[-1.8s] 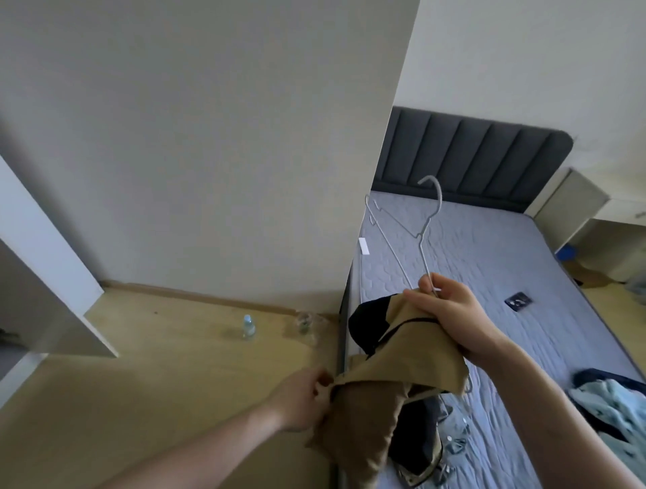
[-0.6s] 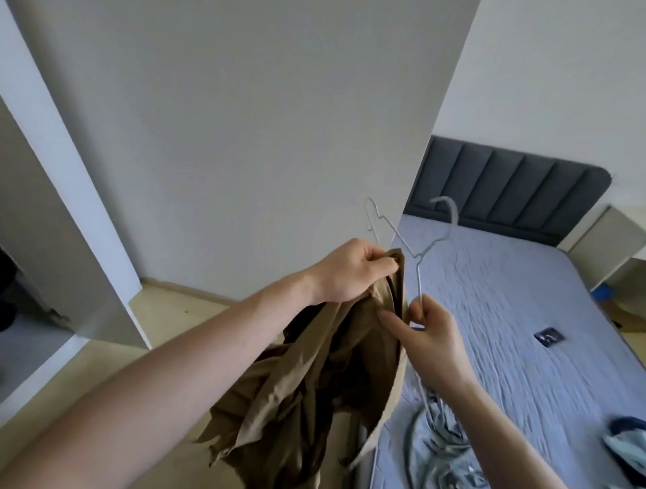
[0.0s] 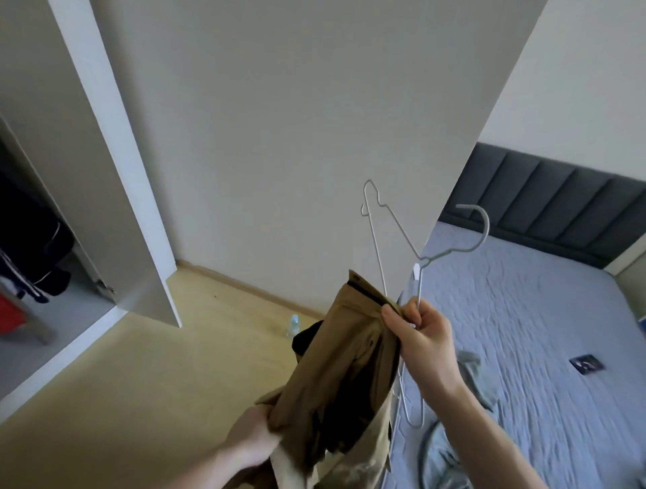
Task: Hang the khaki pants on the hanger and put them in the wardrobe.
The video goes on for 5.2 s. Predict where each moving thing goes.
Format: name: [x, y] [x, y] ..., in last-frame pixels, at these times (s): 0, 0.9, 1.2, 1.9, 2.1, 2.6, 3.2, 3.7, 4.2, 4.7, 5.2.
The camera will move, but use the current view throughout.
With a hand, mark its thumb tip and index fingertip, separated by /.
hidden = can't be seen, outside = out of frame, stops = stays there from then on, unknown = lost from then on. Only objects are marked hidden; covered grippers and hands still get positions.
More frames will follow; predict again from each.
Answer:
khaki and black jacket: [333, 393] [377, 378] [379, 370] [351, 377] [307, 365] [259, 358] [268, 355] [321, 285] [388, 322] [369, 322] [337, 300]
white wire hanger: [414, 270] [483, 263] [508, 242] [473, 297] [457, 308] [407, 319] [358, 307] [434, 292] [510, 261] [475, 290] [477, 251]
left hand: [299, 424]/[294, 420] [341, 454]/[323, 420] [330, 429]/[292, 386] [280, 291]/[282, 297] [301, 257]/[302, 267] [307, 247]/[292, 259] [339, 236]/[300, 227] [399, 342]/[361, 347] [439, 247]/[429, 227] [417, 232]/[390, 231] [413, 186]/[373, 188]
right hand: [385, 308]/[421, 327] [442, 294]/[481, 321] [454, 282]/[498, 310] [470, 348]/[496, 358] [452, 338]/[473, 360] [436, 332]/[428, 367] [373, 322]/[371, 354] [427, 311]/[419, 356] [481, 290]/[475, 335] [498, 324]/[494, 312] [388, 335]/[385, 341]

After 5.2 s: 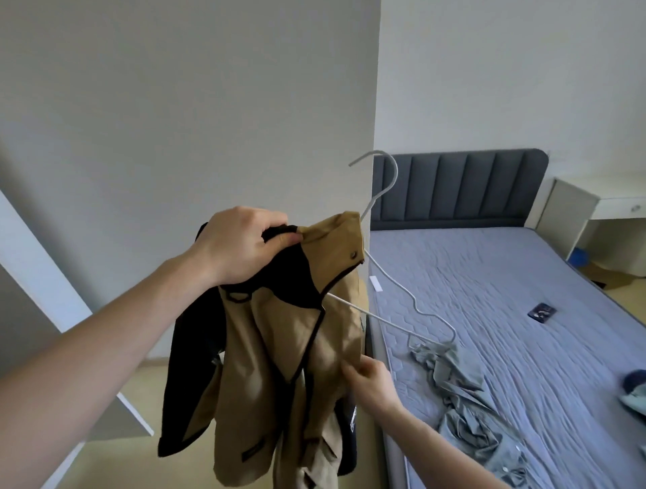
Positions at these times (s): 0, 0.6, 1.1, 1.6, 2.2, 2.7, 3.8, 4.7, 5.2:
khaki and black jacket: [273, 353] [281, 351] [302, 330] [283, 328] [296, 341] [293, 316] outside outside outside
white wire hanger: [368, 267] [291, 285] [310, 200] [284, 186] [304, 213] [284, 209] outside outside outside
left hand: [296, 231]/[264, 242] [226, 266]/[208, 280] [246, 241]/[237, 258] [227, 239]/[219, 259] [247, 256]/[241, 273] [268, 255]/[258, 264] outside outside outside
right hand: [340, 364]/[338, 372] [359, 224]/[350, 233] [261, 329]/[264, 331] [349, 271]/[353, 256] [356, 273]/[374, 280] [335, 275]/[350, 282] [13, 319]/[26, 333] outside outside

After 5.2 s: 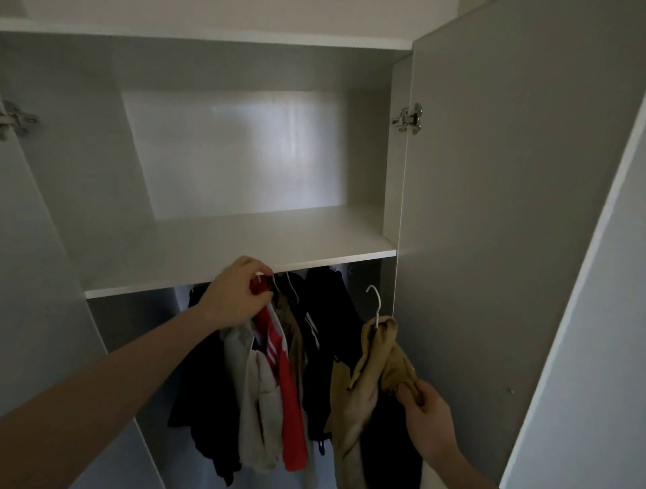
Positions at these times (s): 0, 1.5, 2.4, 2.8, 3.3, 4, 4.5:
khaki and black jacket: [376, 413] [330, 347] [326, 351] [328, 347] [329, 349] [306, 322] [306, 322]
left hand: [268, 296]/[270, 278] [275, 255]/[260, 247] [274, 255]/[259, 246] [274, 254]/[259, 246] [274, 254]/[260, 247] [315, 365]/[325, 349] outside
right hand: [401, 390]/[395, 389] [335, 303]/[331, 313] [324, 302]/[326, 301] [328, 308]/[340, 303] [330, 334]/[346, 316] [350, 408]/[364, 384] outside

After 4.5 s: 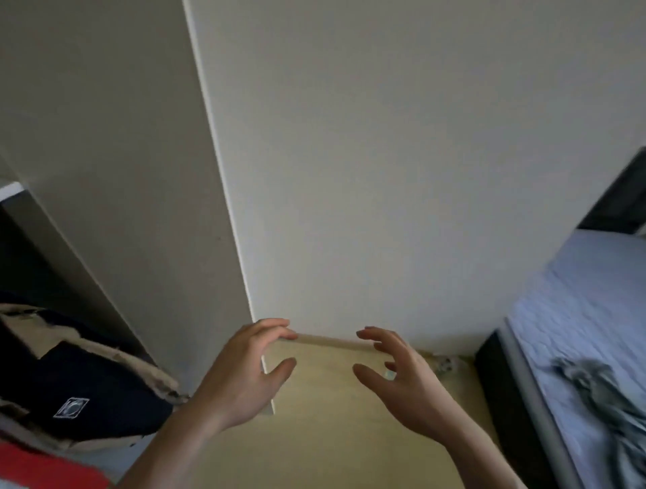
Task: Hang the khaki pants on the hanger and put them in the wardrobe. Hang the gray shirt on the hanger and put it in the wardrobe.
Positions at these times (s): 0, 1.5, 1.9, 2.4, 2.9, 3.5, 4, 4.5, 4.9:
gray button shirt: [611, 408] [611, 408] [611, 408] outside [642, 445] outside outside outside [568, 464]
left hand: [293, 360]/[297, 339] outside outside outside outside outside outside outside outside/[630, 477]
right hand: [356, 365]/[357, 332] outside outside outside outside outside outside outside outside

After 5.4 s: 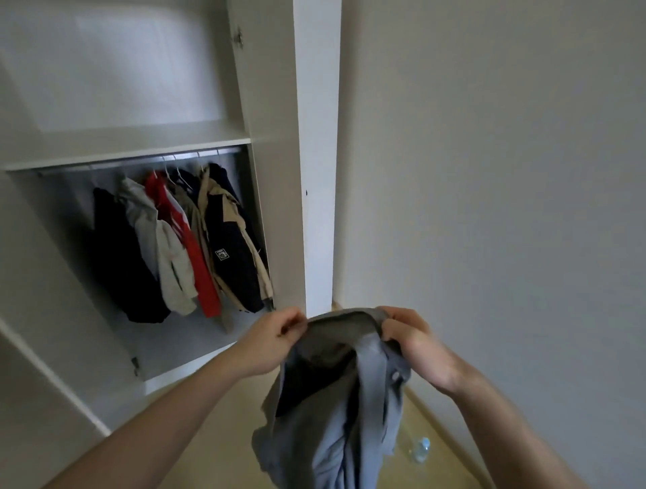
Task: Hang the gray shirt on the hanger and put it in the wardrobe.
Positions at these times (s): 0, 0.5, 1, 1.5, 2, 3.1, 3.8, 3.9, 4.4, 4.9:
gray button shirt: [333, 398] [294, 323] [240, 278] [194, 260] [200, 256] [205, 228] [219, 196] [219, 199] [241, 216] [256, 220]
white wardrobe door with black knob: [275, 161] [275, 161] [275, 161] [284, 134] [272, 142] [196, 129] stops
white wardrobe door with black knob: [320, 161] [320, 161] [320, 161] [320, 161] [320, 161] [320, 161] [290, 89] [292, 93] [320, 121] [360, 144]
left hand: [306, 324]/[308, 332] [280, 244]/[281, 256] [229, 220]/[226, 233] [197, 216]/[192, 228] [211, 208]/[207, 220] [203, 190]/[202, 198] [213, 168]/[212, 175] [215, 170]/[213, 178] [241, 175]/[237, 184] [262, 177]/[254, 186]
right hand: [383, 337]/[382, 341] [334, 282]/[343, 288] [296, 224]/[291, 223] [290, 199]/[303, 184] [274, 207]/[281, 190] [243, 189]/[241, 173] [269, 175]/[267, 167] [270, 176]/[268, 169] [309, 184]/[315, 180] [346, 197]/[361, 183]

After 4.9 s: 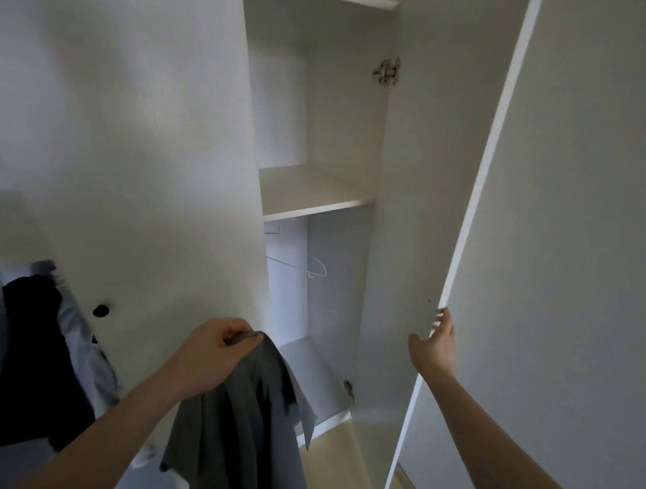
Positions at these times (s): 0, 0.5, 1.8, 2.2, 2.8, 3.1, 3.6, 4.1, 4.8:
gray button shirt: [240, 418] [257, 382] [248, 325] [243, 370] [221, 380] [234, 378] [250, 427] outside outside
white wardrobe door with black knob: [429, 232] [386, 247] stops
white wire hanger: [293, 254] [293, 254] [294, 235] [301, 241] [278, 243] [284, 266] [313, 368] [269, 400] [268, 395]
left hand: [259, 333]/[241, 350] [257, 309]/[250, 324] [227, 291]/[230, 301] [223, 329]/[227, 344] [209, 318]/[208, 335] [216, 320]/[219, 335] [221, 361]/[233, 352] [273, 432]/[292, 418] outside
right hand: [414, 339]/[439, 312] [325, 326]/[339, 294] [305, 245]/[307, 257] [317, 242]/[308, 252] [296, 249]/[290, 248] [317, 290]/[306, 291] [331, 391]/[328, 404] outside/[310, 472] [352, 435]/[387, 434]

